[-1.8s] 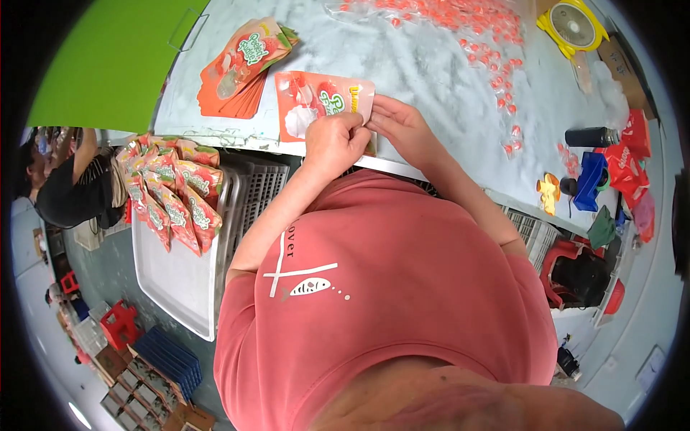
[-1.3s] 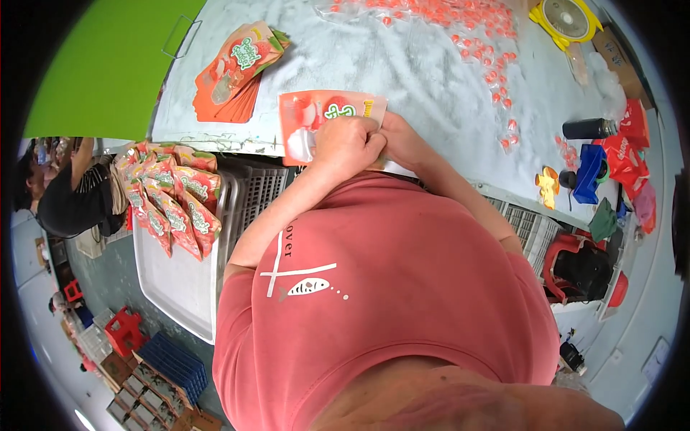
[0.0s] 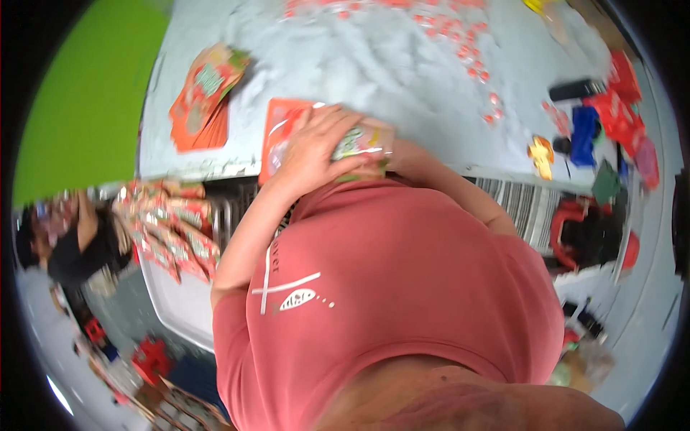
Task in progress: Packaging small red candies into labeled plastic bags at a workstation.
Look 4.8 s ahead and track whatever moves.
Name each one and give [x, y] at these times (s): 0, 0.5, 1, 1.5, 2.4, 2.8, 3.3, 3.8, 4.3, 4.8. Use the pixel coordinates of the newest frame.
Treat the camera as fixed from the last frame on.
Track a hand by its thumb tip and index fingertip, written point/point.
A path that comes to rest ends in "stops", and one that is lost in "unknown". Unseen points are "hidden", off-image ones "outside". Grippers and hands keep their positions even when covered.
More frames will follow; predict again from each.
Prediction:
peach-print candy pouch: [327, 143] [323, 166] [325, 168] [311, 183] [309, 184] [311, 187] stops
left hand: [362, 158]/[360, 117] [320, 154]/[321, 144] [313, 161]/[314, 155] [287, 170]/[289, 167] [286, 179]/[288, 175] [288, 181]/[290, 179] [290, 184]/[294, 179] stops
right hand: [352, 158]/[341, 139] [444, 112]/[443, 101] [419, 85]/[424, 64] [458, 28]/[470, 18] [415, 99]/[414, 88] [390, 113]/[384, 90] [343, 128]/[325, 111] [347, 106]/[335, 97] [358, 104]/[343, 92] [312, 121]/[296, 102]

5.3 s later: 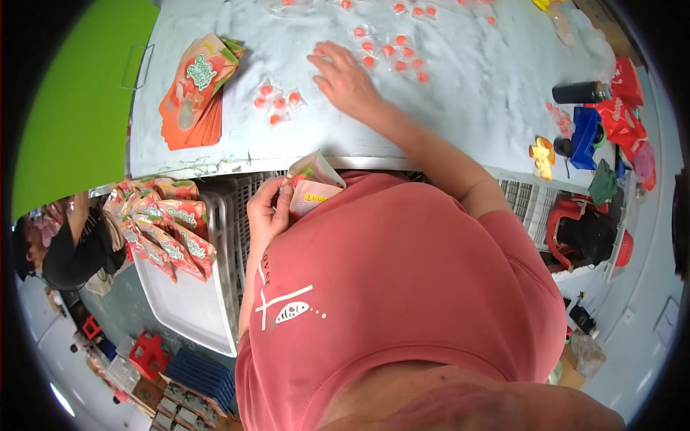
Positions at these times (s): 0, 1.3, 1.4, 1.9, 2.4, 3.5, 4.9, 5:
small bunch of wrapped red candies: hidden hidden hidden [405, 59] [405, 59] [377, 90] [345, 117] [345, 117]
right hand: [312, 80]/[307, 60] [347, 62]/[341, 46] [327, 66]/[325, 47] [346, 46]/[338, 31] [362, 83]/[349, 69] [387, 91]/[381, 78] [408, 28]/[410, 15] [403, 42]/[405, 27]

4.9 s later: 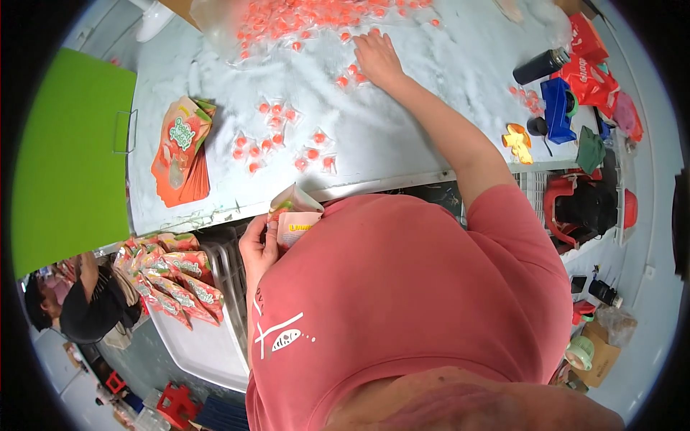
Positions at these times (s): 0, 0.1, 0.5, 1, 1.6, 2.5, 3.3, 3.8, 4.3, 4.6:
peach-print candy pouch: [293, 218] [292, 219] [296, 216] [283, 223] [249, 207] [281, 172] [279, 173] [205, 224] stops
small bunch of wrapped red candies: [316, 154] [316, 154] [316, 154] [303, 152] [294, 123] [279, 138] hidden hidden hidden hidden
large bunch of wrapped red candies: [264, 133] [264, 133] [264, 133] [264, 133] [264, 133] [264, 133] [264, 133] [246, 156] stops
left hand: [273, 222]/[277, 216] [272, 223]/[276, 218] [274, 224]/[279, 218] [267, 229]/[267, 222] [232, 220]/[228, 215] [271, 168]/[267, 158] [259, 180]/[255, 171] [200, 245]/[194, 245] [203, 245]/[197, 242] [205, 243]/[199, 240]
right hand: [359, 53]/[357, 40] [357, 68]/[355, 53] [323, 123]/[313, 97] [302, 161]/[282, 119] [292, 129]/[286, 123] [267, 122]/[269, 117] [298, 92]/[283, 84] [255, 168]/[232, 135] [250, 163]/[228, 136] [257, 176]/[237, 155]

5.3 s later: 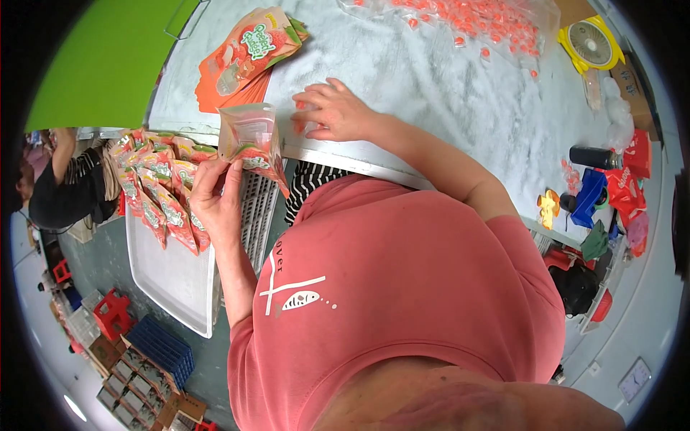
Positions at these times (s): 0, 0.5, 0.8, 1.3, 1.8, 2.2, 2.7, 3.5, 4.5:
peach-print candy pouch: [254, 145] [265, 146] [317, 137] [356, 109] [364, 108] [363, 101] [288, 127] [276, 151] [306, 122]
large bunch of wrapped red candies: [310, 115] [331, 109] [387, 45] [386, 55] hidden hidden hidden hidden hidden
wrapped red candy: hidden hidden hidden [364, 15] [365, 50] hidden hidden [330, 87] hidden
left hand: [238, 165]/[232, 158] [250, 160]/[245, 153] [298, 138]/[295, 127] [340, 104]/[338, 94] [349, 98]/[347, 90] [352, 95]/[352, 87] [262, 145]/[259, 136] [258, 160]/[254, 150] [286, 132]/[283, 120]
right hand: [310, 136]/[298, 117] [317, 113]/[325, 106] [376, 28]/[366, 33] [385, 26]/[372, 26] [387, 40]/[384, 42] [389, 45]/[375, 35] [336, 71]/[329, 58] [339, 91]/[333, 79] [373, 55]/[377, 42]

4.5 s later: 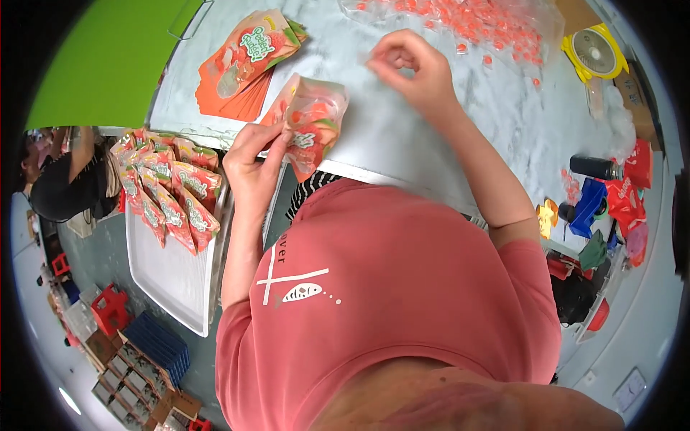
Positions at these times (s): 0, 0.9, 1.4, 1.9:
peach-print candy pouch: [306, 126] [351, 192] [358, 206] [362, 184]
left hand: [287, 135]/[284, 123] [350, 162]/[353, 156] [353, 180]/[356, 172] [334, 165]/[337, 156]
right hand: [376, 62]/[380, 48] [391, 215]/[383, 197] [389, 230]/[378, 210] [397, 207]/[388, 188]

